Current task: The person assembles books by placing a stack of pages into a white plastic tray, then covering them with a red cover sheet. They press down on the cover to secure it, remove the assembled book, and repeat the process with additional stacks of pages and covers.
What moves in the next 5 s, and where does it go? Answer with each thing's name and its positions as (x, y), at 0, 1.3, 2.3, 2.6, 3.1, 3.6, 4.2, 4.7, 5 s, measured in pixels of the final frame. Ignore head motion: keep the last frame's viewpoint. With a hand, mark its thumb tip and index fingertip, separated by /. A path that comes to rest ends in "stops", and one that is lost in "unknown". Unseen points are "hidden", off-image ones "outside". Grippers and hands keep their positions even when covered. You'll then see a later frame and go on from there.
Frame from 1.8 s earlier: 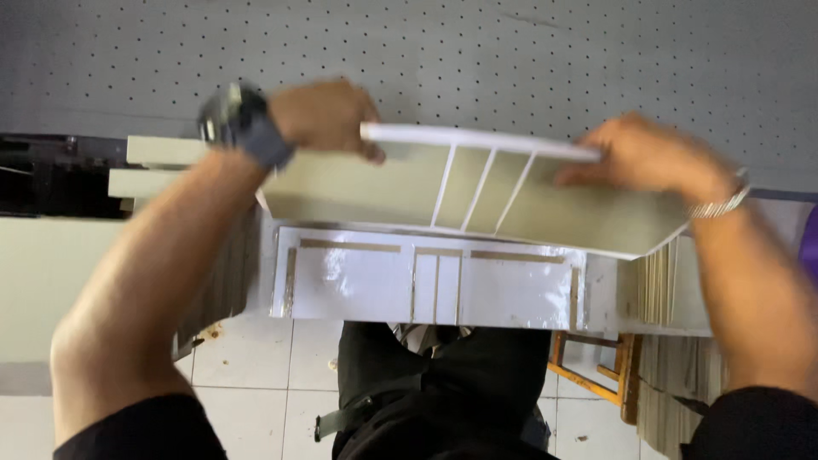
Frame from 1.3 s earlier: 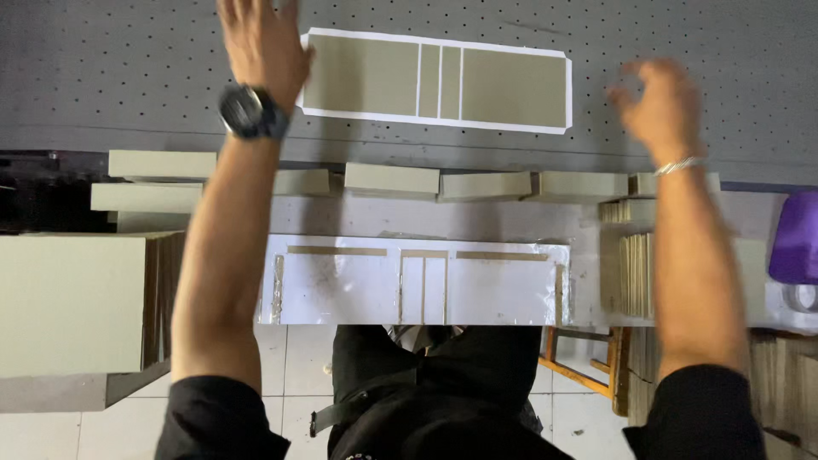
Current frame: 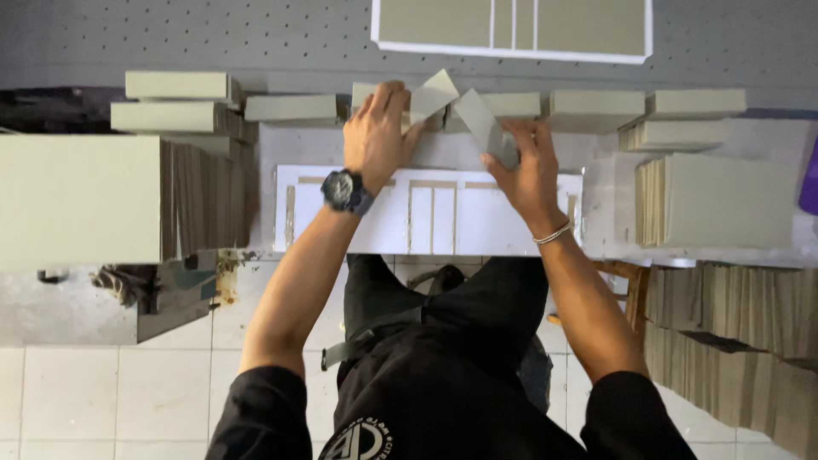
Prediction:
narrow grey cardboard strip: (432, 97) (420, 237) (420, 225) stops
narrow grey cardboard strip: (486, 125) (441, 243) (443, 226) stops
large grey cardboard panel: (731, 201) (731, 201) (731, 201) (731, 201) (731, 201) (721, 211) (540, 232) (514, 230) (514, 228)
large grey cardboard panel: (77, 199) (77, 199) (77, 199) (77, 199) (77, 199) (91, 195) (106, 190) (85, 219) (84, 253)
left hand: (422, 128)/(409, 104) (420, 290)/(421, 230) (434, 292)/(431, 229) (422, 276)/(426, 227) (510, 285)/(534, 223) (532, 287)/(544, 250) (157, 259)/(91, 211) (105, 293)/(104, 243) (113, 299)/(127, 273)
right hand: (484, 164)/(504, 131) (433, 258)/(438, 231) (437, 238)/(440, 209) (435, 233)/(438, 203) (625, 240)/(690, 219) (692, 256)/(705, 233) (555, 276)/(565, 277) (527, 267)/(530, 280) (532, 267)/(521, 275)

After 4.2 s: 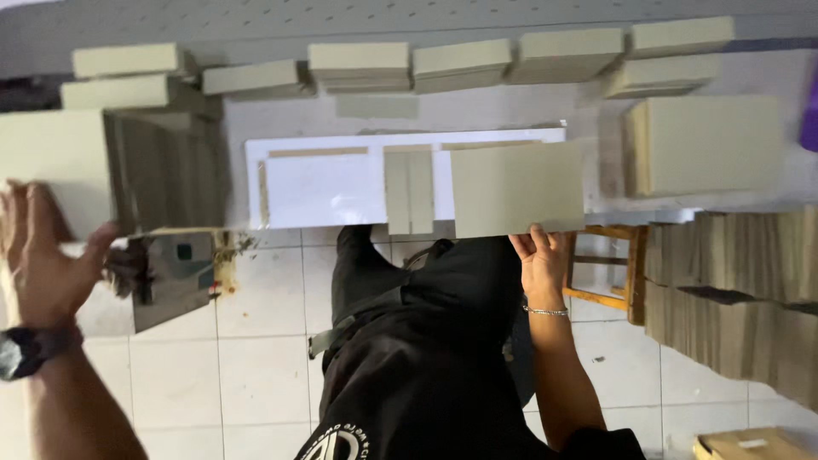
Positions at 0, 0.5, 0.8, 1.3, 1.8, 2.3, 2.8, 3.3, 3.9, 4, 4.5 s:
large grey cardboard panel: (518, 189) (493, 191) (492, 188) (491, 190) (490, 188) (490, 188) (491, 190) (491, 188) (492, 188) (492, 186) (477, 185)
large grey cardboard panel: (51, 172) (37, 206) (19, 231) (283, 229) (310, 207) (321, 197) (322, 199) (324, 197) (324, 198) (325, 195) (309, 193)
left hand: (113, 239)/(38, 194) (68, 278)/(56, 227) (53, 274)/(66, 248) (313, 264)/(335, 249) (357, 248)/(369, 236) (362, 236)/(373, 222) (388, 203)/(380, 165) (401, 197)/(398, 161) (416, 202)/(407, 162) (416, 203)/(407, 163) (391, 170)/(375, 132)
right hand: (536, 233)/(546, 233) (509, 228)/(514, 241) (512, 226)/(503, 236) (482, 234)/(491, 245) (377, 211)/(374, 184) (397, 193)/(392, 162) (438, 194)/(444, 162) (440, 188)/(447, 157) (439, 187)/(452, 154) (440, 187)/(454, 152) (389, 93)/(401, 36)

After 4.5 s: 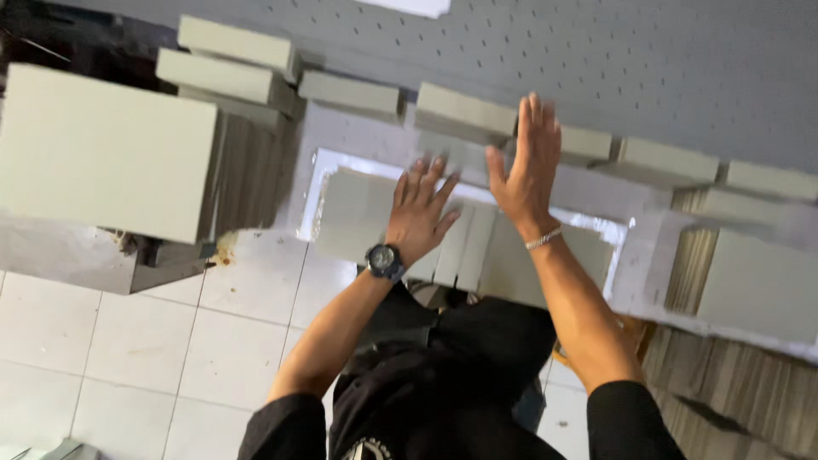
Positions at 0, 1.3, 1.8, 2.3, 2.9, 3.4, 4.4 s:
red cover sheet with white text: (406, 6) hidden (580, 48) (499, 258) (463, 249) (468, 246) (461, 241)
left hand: (460, 220)/(459, 181) (382, 175)/(371, 155) (384, 116)/(363, 102) (327, 215)/(333, 191) (321, 208)/(333, 177) stops

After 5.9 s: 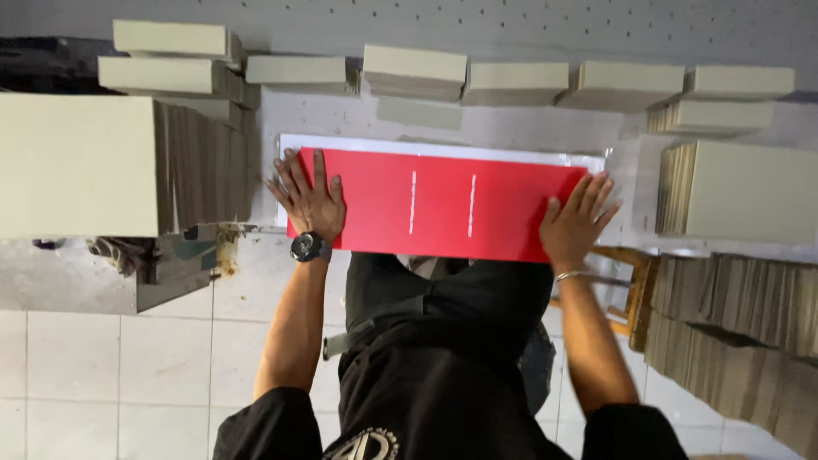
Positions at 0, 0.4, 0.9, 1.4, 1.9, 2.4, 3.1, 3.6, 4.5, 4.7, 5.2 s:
red cover sheet with white text: (441, 206) (433, 203) (432, 205) (435, 211) (442, 221) (448, 175) outside stops
narrow grey cardboard strip: hidden hidden hidden hidden hidden hidden hidden (425, 62) (427, 199) (428, 206) (429, 197)
narrow grey cardboard strip: hidden hidden hidden hidden hidden hidden hidden (509, 70) (453, 199) (451, 208) (451, 211)
left hand: (339, 179)/(319, 152) (338, 180)/(318, 155) (405, 195)/(399, 163) (426, 232)/(416, 188) (418, 240)/(445, 221) (369, 183)/(376, 174) outside (423, 90)/(425, 47) (441, 222)/(410, 209) (439, 242)/(416, 197) (427, 254)/(430, 191)
right hand: (547, 197)/(583, 174) (414, 199)/(437, 166) (416, 202)/(438, 168) (451, 264)/(470, 215) (461, 249)/(454, 230) (537, 188)/(538, 181) unknown

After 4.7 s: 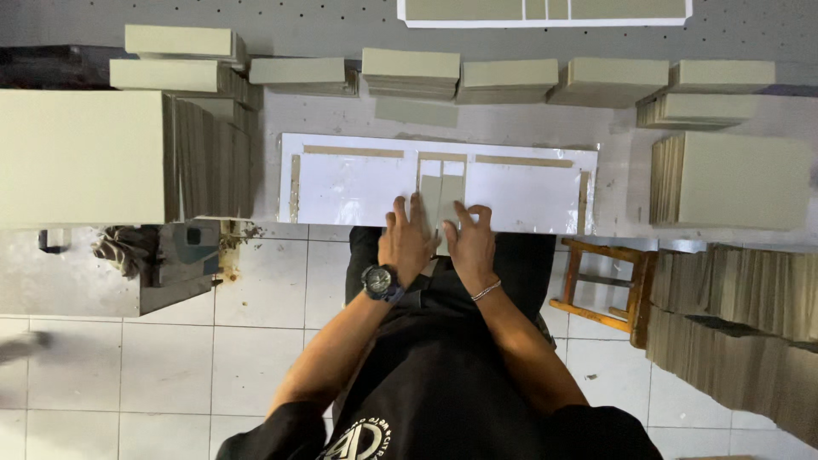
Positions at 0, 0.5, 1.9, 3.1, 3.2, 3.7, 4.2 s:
large grey cardboard panel: (745, 180) (745, 180) (744, 186) (521, 204) stops
large grey cardboard panel: hidden hidden hidden (335, 209) (347, 207) (352, 204) (351, 198)
left hand: (441, 247)/(417, 203) (429, 259)/(431, 197) (175, 201)/(175, 213) (367, 251)/(386, 234) (381, 248)/(397, 233) (394, 245)/(403, 228) (395, 235)/(407, 219)
right hand: (447, 229)/(458, 210) (444, 233)/(453, 201) (680, 243)/(712, 198) (552, 233)/(548, 241) (556, 235)/(542, 242) (431, 230)/(439, 206) (405, 203)/(406, 175)

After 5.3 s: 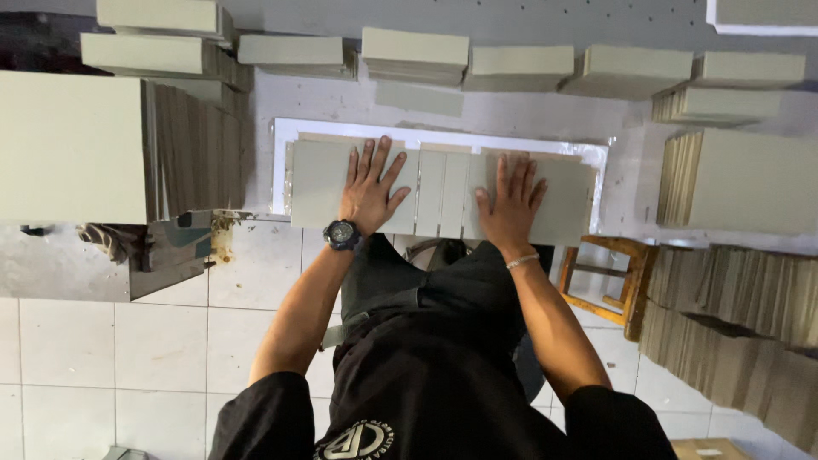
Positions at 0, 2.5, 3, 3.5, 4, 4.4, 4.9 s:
large grey cardboard panel: (354, 187) (292, 151) hidden hidden hidden hidden hidden
red cover sheet with white text: hidden (524, 202) (453, 202) (448, 202) (432, 198) stops
left hand: (416, 189)/(412, 151) (327, 176)/(322, 156) (295, 174)/(296, 142) (295, 174)/(297, 141) (296, 173)/(295, 143) (297, 173)/(295, 145) (301, 168)/(296, 146)
right hand: (481, 188)/(504, 154) (751, 199)/(754, 191) (633, 214)/(625, 196) (619, 208)/(616, 193) (592, 190)/(592, 174) (589, 188)/(589, 173) (585, 189)/(589, 173)

